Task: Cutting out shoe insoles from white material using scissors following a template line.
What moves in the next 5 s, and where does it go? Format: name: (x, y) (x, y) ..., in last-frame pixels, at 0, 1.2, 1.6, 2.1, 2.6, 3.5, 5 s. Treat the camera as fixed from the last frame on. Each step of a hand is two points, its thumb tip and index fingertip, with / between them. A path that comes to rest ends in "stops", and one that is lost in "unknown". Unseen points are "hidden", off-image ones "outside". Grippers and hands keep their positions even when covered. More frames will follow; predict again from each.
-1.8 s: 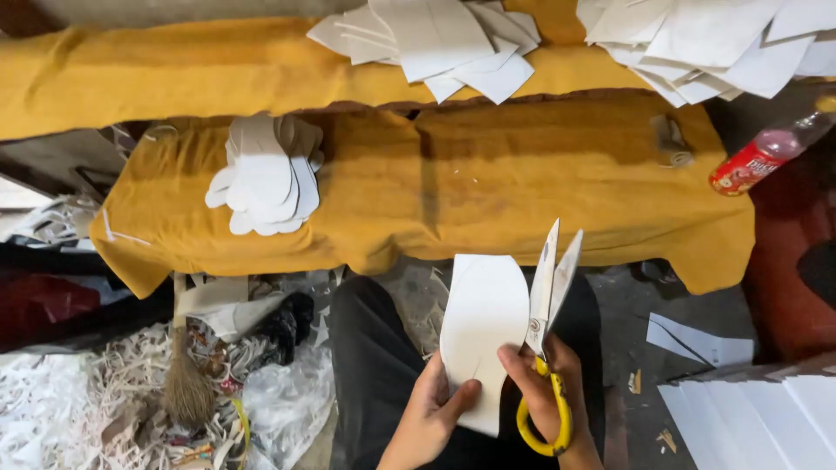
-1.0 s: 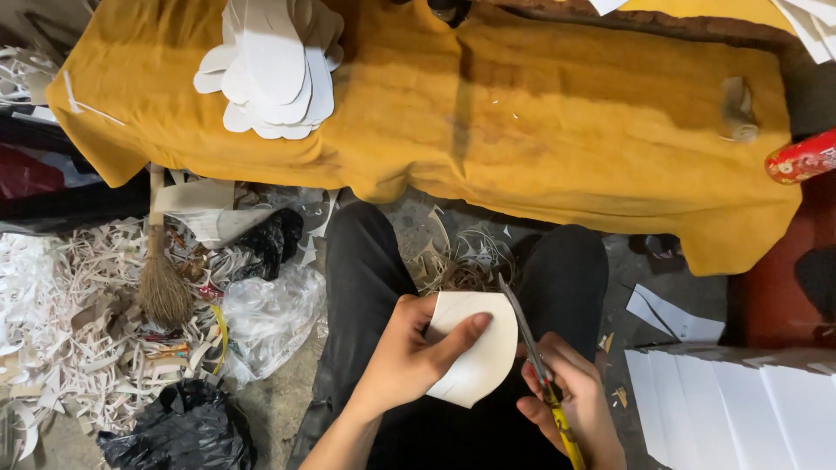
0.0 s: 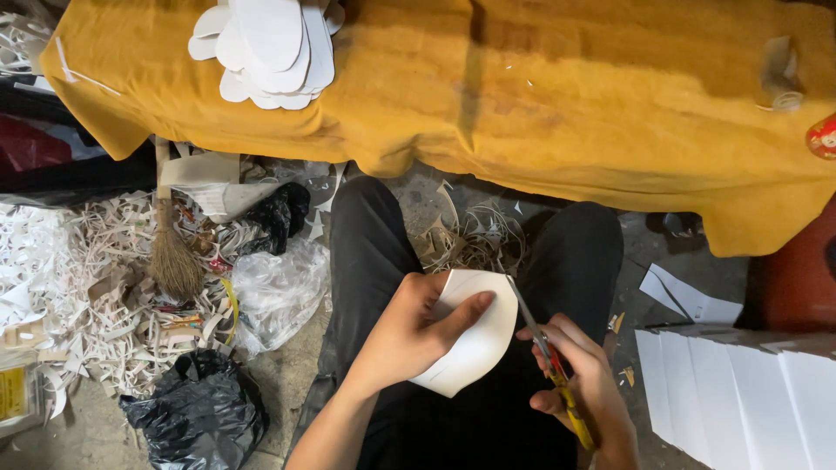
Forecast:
scissors with yellow and red handles: (546, 356) (543, 351) (542, 352) (545, 352) (553, 352) (564, 295) (521, 344)
white insole piece: (470, 334) (476, 338) (468, 347) (463, 349) (454, 349) (437, 303) (410, 313)
left hand: (490, 296)/(472, 323) (493, 297)/(477, 322) (492, 298)/(489, 315) (500, 310)/(455, 327) (513, 328)/(507, 328) (462, 370)/(474, 339) (490, 285)/(506, 327)
right hand: (535, 400)/(518, 339) (531, 396)/(523, 356) (522, 403)/(523, 350) (520, 412)/(530, 351) (518, 412)/(543, 347) (527, 296)/(522, 330) (511, 386)/(502, 354)

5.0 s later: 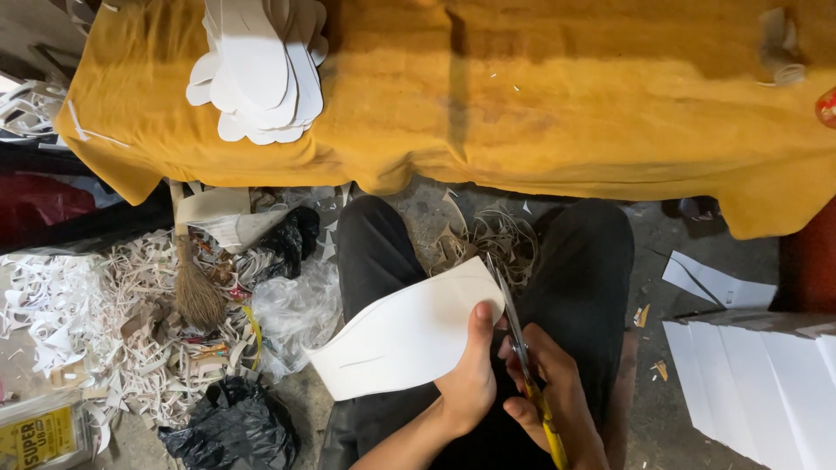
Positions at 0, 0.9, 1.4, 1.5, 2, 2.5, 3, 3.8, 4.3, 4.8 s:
scissors with yellow and red handles: (522, 355) (528, 354) (523, 358) (521, 359) (528, 357) (536, 360) (541, 366) (544, 366) (541, 362) (542, 357)
white insole piece: (408, 334) (399, 322) (400, 332) (401, 334) (408, 328) (409, 312) (401, 288) (420, 253) (429, 258) (434, 253)
left hand: (482, 299)/(505, 340) (490, 305)/(503, 343) (477, 307)/(497, 352) (476, 309)/(500, 353) (497, 310)/(507, 348) (500, 312)/(515, 350) (497, 313)/(497, 340) (468, 299)/(469, 288) (481, 306)/(477, 293) (491, 315)/(486, 287)
right hand: (512, 400)/(507, 366) (515, 404)/(501, 348) (514, 415)/(500, 359) (518, 417)/(498, 357) (519, 416)/(505, 356) (518, 416)/(514, 357) (502, 412)/(529, 368) (514, 412)/(534, 365) (510, 405)/(527, 367) (524, 403)/(522, 362)

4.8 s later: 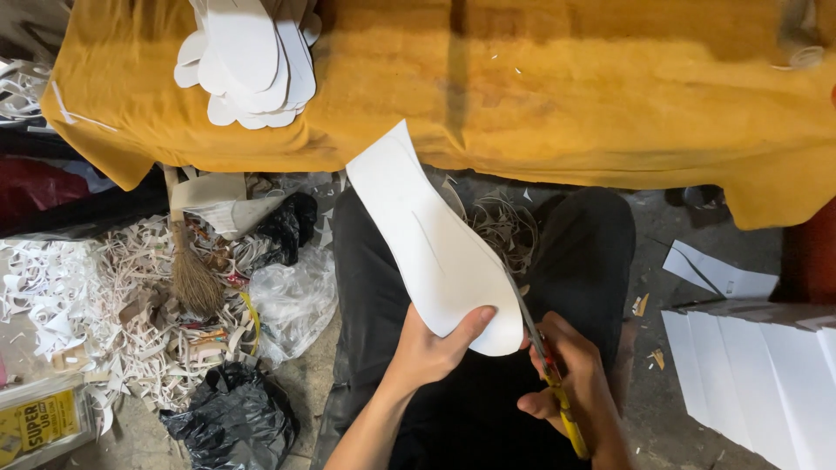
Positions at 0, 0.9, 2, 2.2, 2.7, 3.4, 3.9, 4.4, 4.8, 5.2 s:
scissors with yellow and red handles: (541, 352) (539, 354) (536, 359) (538, 363) (530, 357) (533, 368) (534, 365) (535, 365) (537, 353) (533, 352)
white insole piece: (431, 245) (442, 239) (457, 252) (465, 267) (465, 273) (471, 301) (479, 319) (481, 327) (489, 338) (485, 339)
left hand: (489, 310)/(484, 281) (480, 286)/(461, 324) (474, 279)/(457, 317) (484, 291)/(461, 331) (478, 292)/(476, 318) (485, 316)/(459, 357) (491, 267)/(459, 314) (484, 276)/(466, 318) (499, 272)/(463, 318) (489, 261)/(458, 308)
right hand: (522, 399)/(521, 356) (514, 392)/(517, 351) (511, 402)/(536, 372) (507, 392)/(544, 374) (500, 358)/(540, 377) (526, 360)/(524, 388) (536, 348)/(559, 369) (531, 353)/(556, 371) (534, 349)/(543, 368) (537, 359)/(563, 379)

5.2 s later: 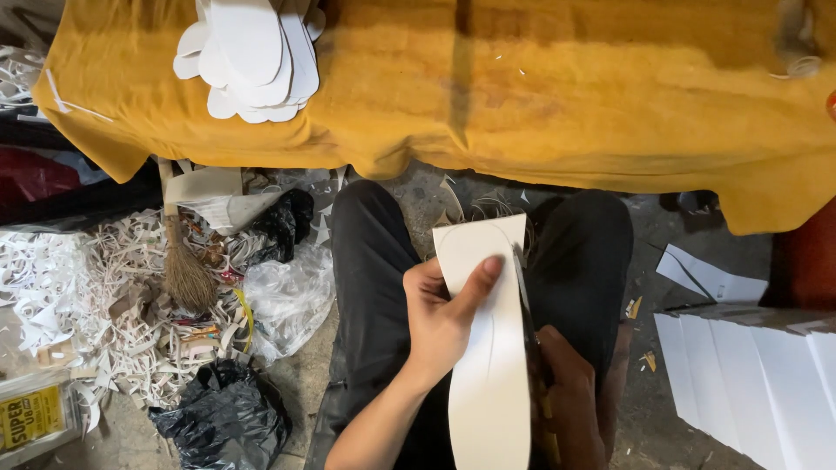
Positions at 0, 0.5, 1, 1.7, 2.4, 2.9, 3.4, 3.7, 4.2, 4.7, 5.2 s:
scissors with yellow and red handles: (534, 352) (541, 351) (546, 350) (561, 357) (578, 352) (582, 345) (554, 333) (534, 343) (539, 346) (554, 344) (554, 349)
white insole piece: (490, 339) (480, 346) (477, 334) (465, 335) (443, 355) (449, 349) (435, 283) (422, 275) (409, 276) (408, 254) (405, 224)
left hand: (495, 261)/(463, 308) (503, 276)/(480, 307) (507, 289)/(475, 322) (503, 306)/(444, 323) (507, 325)/(465, 339) (507, 331)/(473, 339) (464, 338)/(470, 274) (498, 277)/(502, 287) (498, 288)/(500, 304) (513, 297)/(504, 310) (501, 282)/(506, 288)
right hand: (538, 360)/(564, 380) (532, 381)/(520, 357) (516, 403)/(532, 356) (533, 414)/(551, 358) (538, 408)/(568, 348) (541, 400)/(572, 343) (518, 373)/(538, 337) (496, 380)/(522, 344) (502, 392)/(529, 356) (522, 401)/(538, 348) (522, 402)/(539, 348)

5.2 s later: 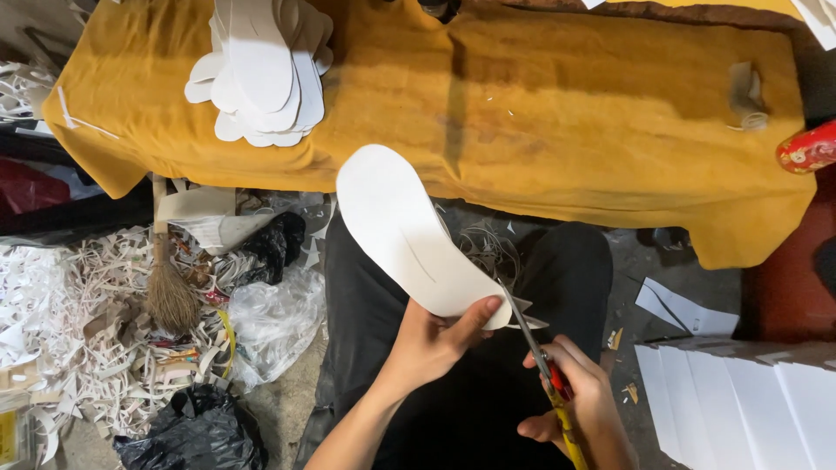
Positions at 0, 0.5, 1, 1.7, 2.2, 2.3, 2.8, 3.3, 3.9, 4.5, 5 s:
scissors with yellow and red handles: (546, 372) (547, 365) (495, 317) (487, 298) (504, 289) (509, 286) (497, 286) (558, 321) (563, 311) (508, 370) (504, 372)
white insole piece: (414, 245) (438, 247) (300, 72) (258, 39) (252, 61) stops
wide white sheet with traced outline: hidden hidden outside outside outside outside (493, 64) (487, 290) (475, 272) (402, 243) (397, 258)
left hand: (499, 304)/(503, 310) (502, 298)/(493, 312) (336, 155)/(341, 84) (255, 68)/(231, 55) outside outside (462, 125)/(456, 85) (460, 304)/(458, 279) (488, 331)/(493, 307) (462, 298)/(447, 291) (468, 302)/(454, 288)
right hand: (516, 423)/(531, 372) (521, 402)/(539, 375) (493, 317)/(475, 326) (483, 299)/(472, 313) unknown

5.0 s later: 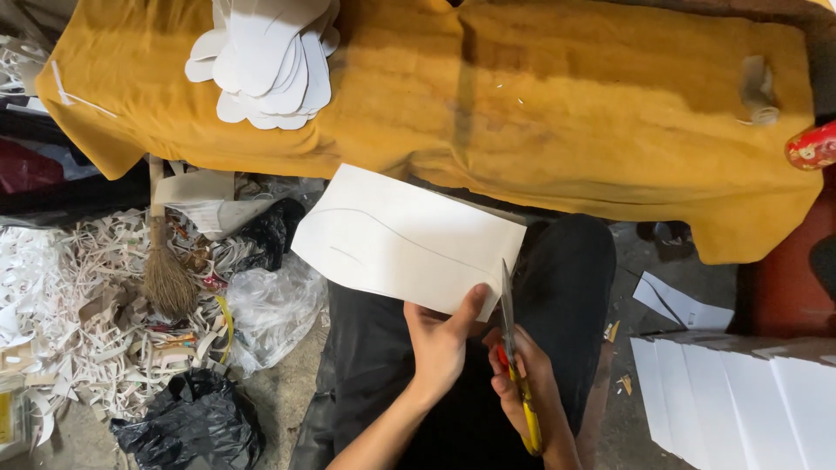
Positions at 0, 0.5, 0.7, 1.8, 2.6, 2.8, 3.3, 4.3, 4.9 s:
wide white sheet with traced outline: (409, 240) (417, 246) (425, 233) (450, 229) (449, 219) (451, 222) (469, 231) (487, 229) (488, 230)
left hand: (481, 285)/(466, 271) (483, 286)/(475, 289) (492, 296)/(481, 296) (488, 311)/(486, 290) (471, 276)/(468, 283) (469, 276)/(467, 270) (483, 285)/(481, 283) (487, 261)/(454, 300) (482, 257)/(481, 273)
right hand: (496, 377)/(484, 349) (493, 380)/(490, 361) (499, 384)/(490, 355) (499, 393)/(498, 366) (495, 394)/(489, 366) (494, 389)/(494, 373) (499, 388)/(498, 375) (502, 387)/(494, 368) (507, 399)/(485, 377)

